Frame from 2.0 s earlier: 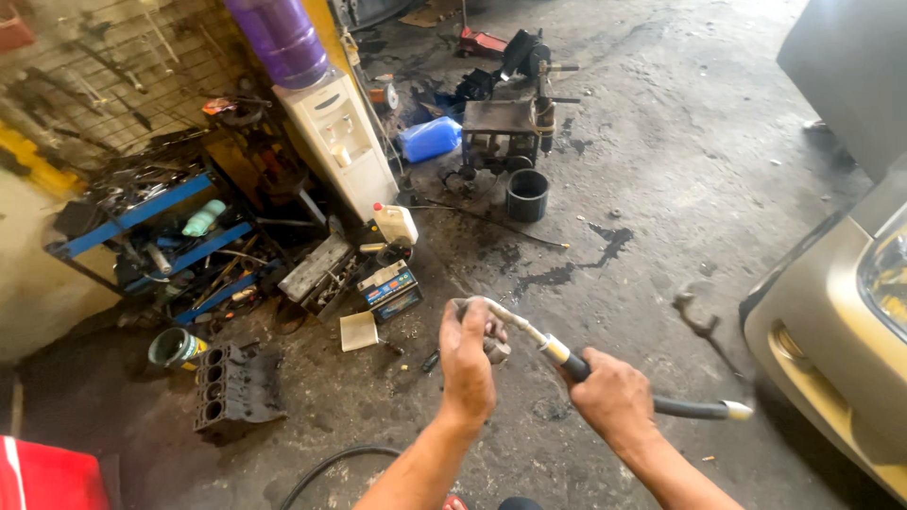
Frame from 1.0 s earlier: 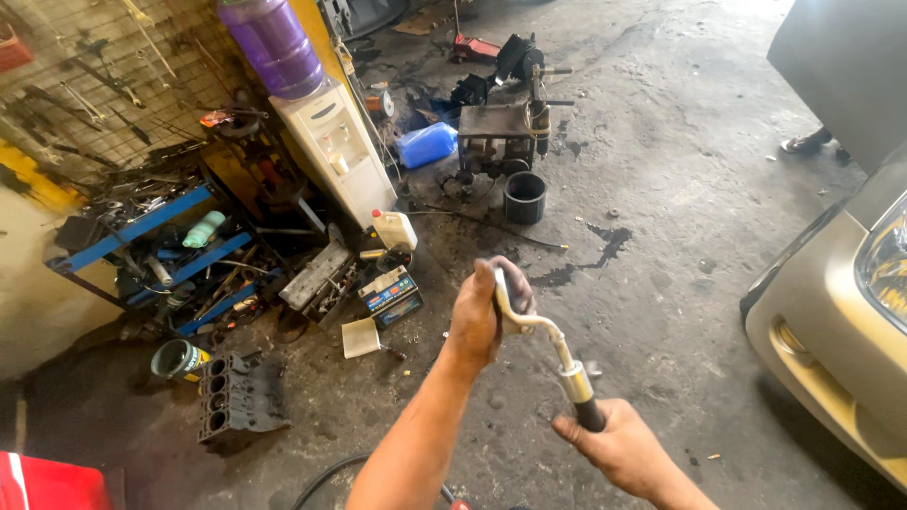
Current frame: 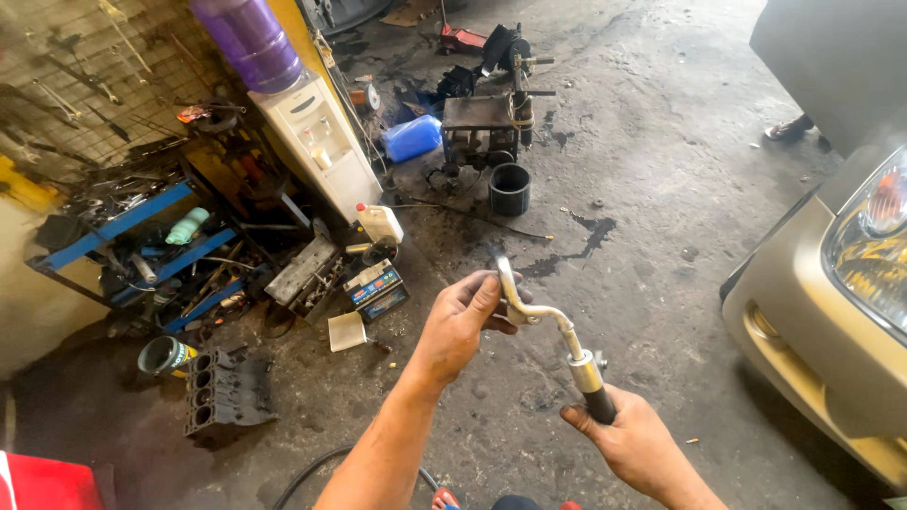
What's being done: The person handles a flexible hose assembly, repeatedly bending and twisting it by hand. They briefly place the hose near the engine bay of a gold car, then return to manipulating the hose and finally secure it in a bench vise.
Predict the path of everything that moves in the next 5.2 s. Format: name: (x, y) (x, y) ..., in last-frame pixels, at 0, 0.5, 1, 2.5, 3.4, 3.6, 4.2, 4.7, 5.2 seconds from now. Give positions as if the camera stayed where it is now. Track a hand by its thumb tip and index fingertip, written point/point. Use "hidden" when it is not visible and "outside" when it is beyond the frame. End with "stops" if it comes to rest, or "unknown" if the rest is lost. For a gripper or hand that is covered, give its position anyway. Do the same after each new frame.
black rubber hose with bent metal pipe ends: (601, 407) (639, 415) (645, 401) (601, 259) (685, 150) (634, 139) (631, 140) (597, 122) (548, 133)
left hand: (492, 279)/(519, 286) (531, 281)/(550, 288) (560, 253)/(574, 259) (551, 104)/(611, 126) (690, 179)/(700, 179) (645, 145)/(647, 153) (649, 136)/(653, 156) (604, 119)/(617, 133) (560, 128)/(591, 151)
right hand: (562, 410)/(593, 425) (596, 418)/(621, 425) (610, 427)/(630, 420) (578, 287)/(595, 305) (724, 134)/(693, 161) (674, 228)/(663, 244) (675, 199)/(661, 210) (709, 211)/(659, 222) (689, 221)/(673, 242)

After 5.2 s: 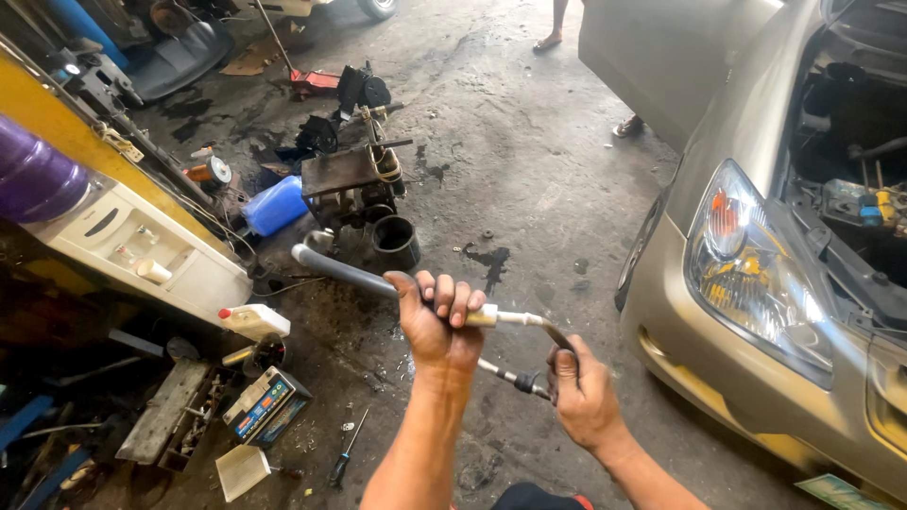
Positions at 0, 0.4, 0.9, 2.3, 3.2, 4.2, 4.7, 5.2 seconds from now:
black rubber hose with bent metal pipe ends: (371, 282) (329, 279) (391, 288) (430, 271) (528, 363) (505, 286) (497, 299) (489, 299)
left hand: (381, 278)/(427, 297) (406, 301)/(436, 327) (418, 271)/(441, 291) (455, 258)/(474, 277) (502, 474)/(487, 472) (521, 273)/(514, 281) (511, 275)/(507, 282) (506, 301)/(501, 324)
right hand: (559, 350)/(551, 367) (550, 363)/(544, 402) (574, 391)/(556, 396) (520, 478)/(519, 481) (552, 399)/(542, 402) (532, 462)/(538, 463) (519, 468)/(500, 455) (497, 455)/(497, 449)

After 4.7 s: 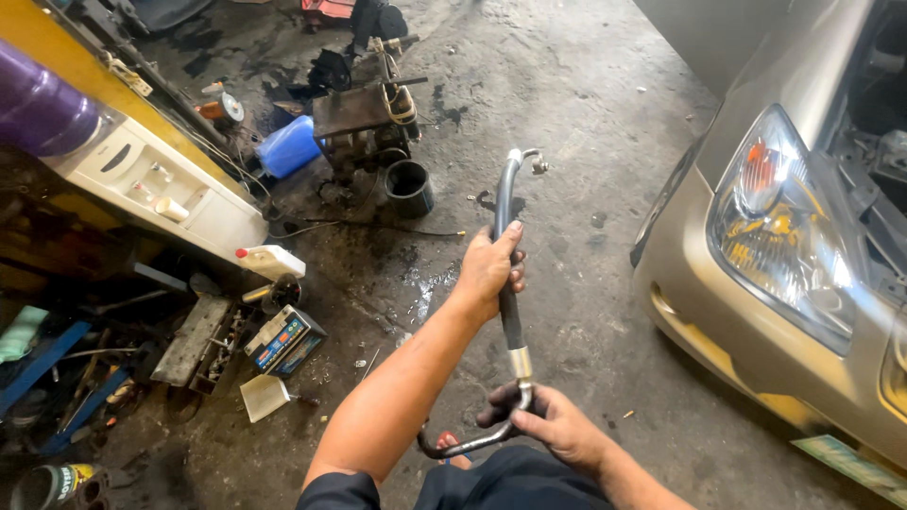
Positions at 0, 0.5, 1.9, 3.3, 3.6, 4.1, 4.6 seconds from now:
black rubber hose with bent metal pipe ends: (502, 248) (493, 248) (481, 352) (505, 315) (508, 320) (444, 324) (385, 302)
left hand: (518, 224)/(512, 231) (511, 250)/(504, 274) (459, 422)/(456, 413) (537, 323)/(537, 288) (544, 337)/(542, 290) (507, 346)/(513, 297) (462, 342)/(498, 320)
right hand: (516, 415)/(498, 402) (495, 401)/(495, 395) (556, 268)/(522, 259) (692, 285)/(633, 271) (664, 287)/(636, 266) (644, 278)/(584, 294) (583, 296)/(552, 304)

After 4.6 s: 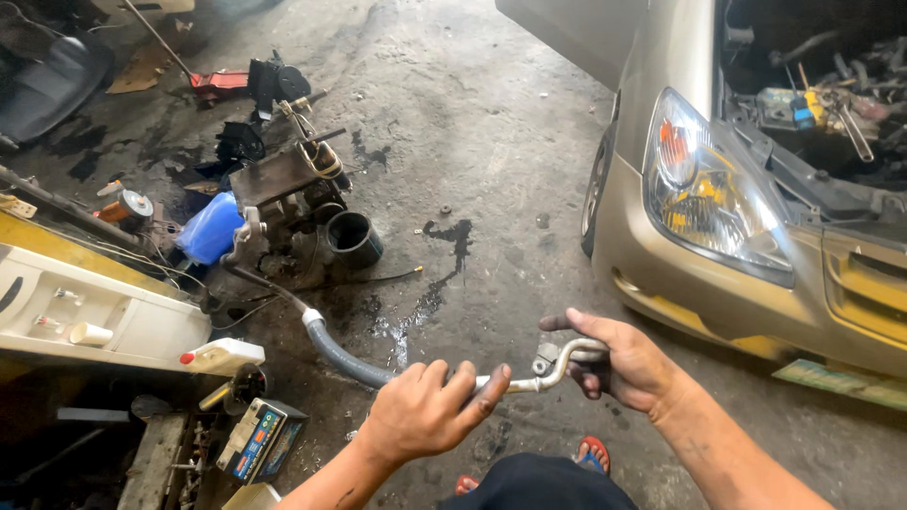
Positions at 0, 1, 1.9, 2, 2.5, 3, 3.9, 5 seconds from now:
black rubber hose with bent metal pipe ends: (380, 377) (437, 392) (543, 380) (557, 381) (553, 397) (573, 413) (569, 407) (502, 387)
left hand: (474, 398)/(506, 365) (575, 415)/(524, 397) (580, 356)/(545, 363) (590, 362)/(557, 372) (580, 375)/(566, 400) (600, 407)/(579, 414) (588, 389)/(587, 403) (495, 307)/(506, 315)
right hand: (576, 311)/(546, 326) (629, 325)/(613, 308) (590, 201)/(579, 237) (585, 199)/(581, 233) (580, 222)/(581, 262) (609, 216)/(599, 268) (588, 208)/(592, 257) (542, 277)/(508, 298)

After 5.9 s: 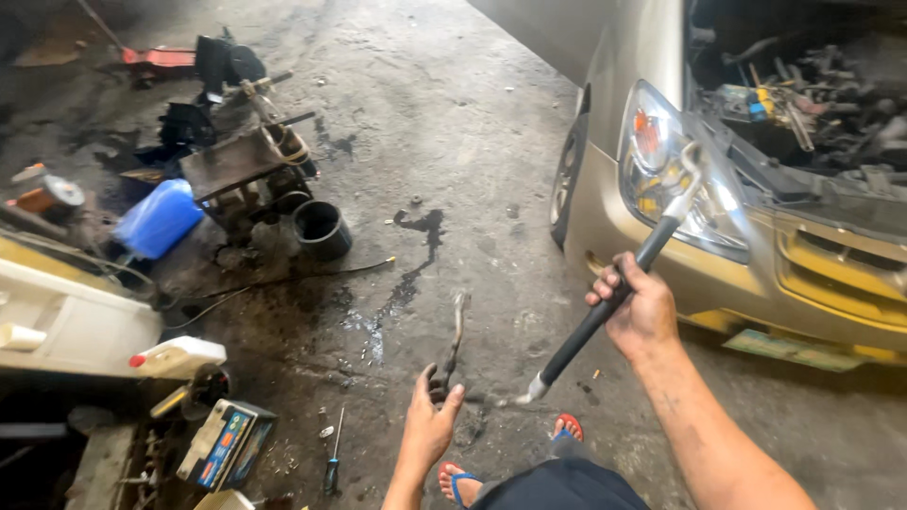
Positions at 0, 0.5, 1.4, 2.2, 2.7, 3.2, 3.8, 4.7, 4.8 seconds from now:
black rubber hose with bent metal pipe ends: (602, 309) (725, 435) outside outside outside outside outside outside outside
left hand: (457, 388)/(433, 368) (548, 496)/(543, 441) outside outside outside outside outside outside outside
right hand: (628, 253)/(620, 265) (751, 350)/(741, 363) outside outside outside outside outside outside outside

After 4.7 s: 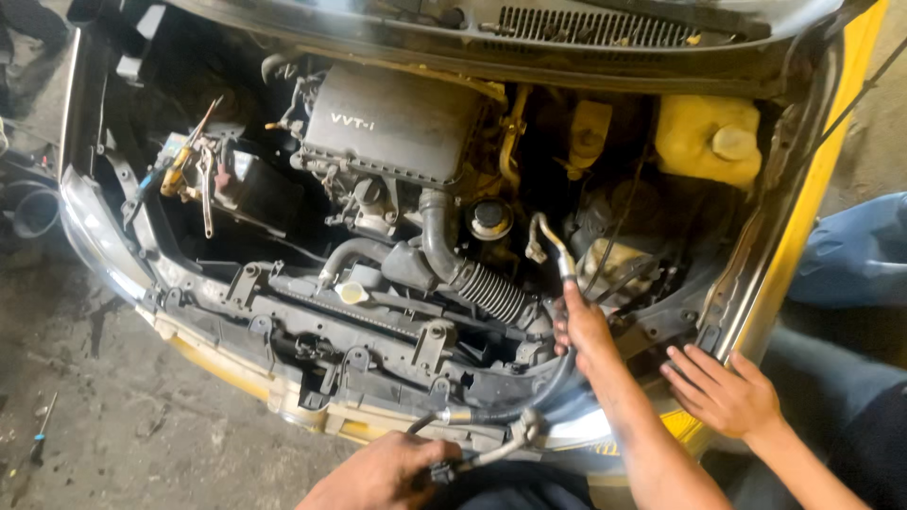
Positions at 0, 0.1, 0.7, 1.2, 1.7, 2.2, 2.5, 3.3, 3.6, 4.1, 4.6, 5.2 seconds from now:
black rubber hose with bent metal pipe ends: (553, 385) (553, 386) (566, 407) (540, 460) outside outside outside outside outside outside outside outside
left hand: (430, 488)/(458, 460) (427, 486)/(460, 459) (445, 480)/(473, 463) outside outside outside outside outside outside outside outside outside
right hand: (570, 284)/(558, 309) (573, 285)/(561, 310) (588, 308)/(577, 332) (590, 338)/(571, 361) (461, 461)/(445, 458) outside outside outside outside outside outside outside

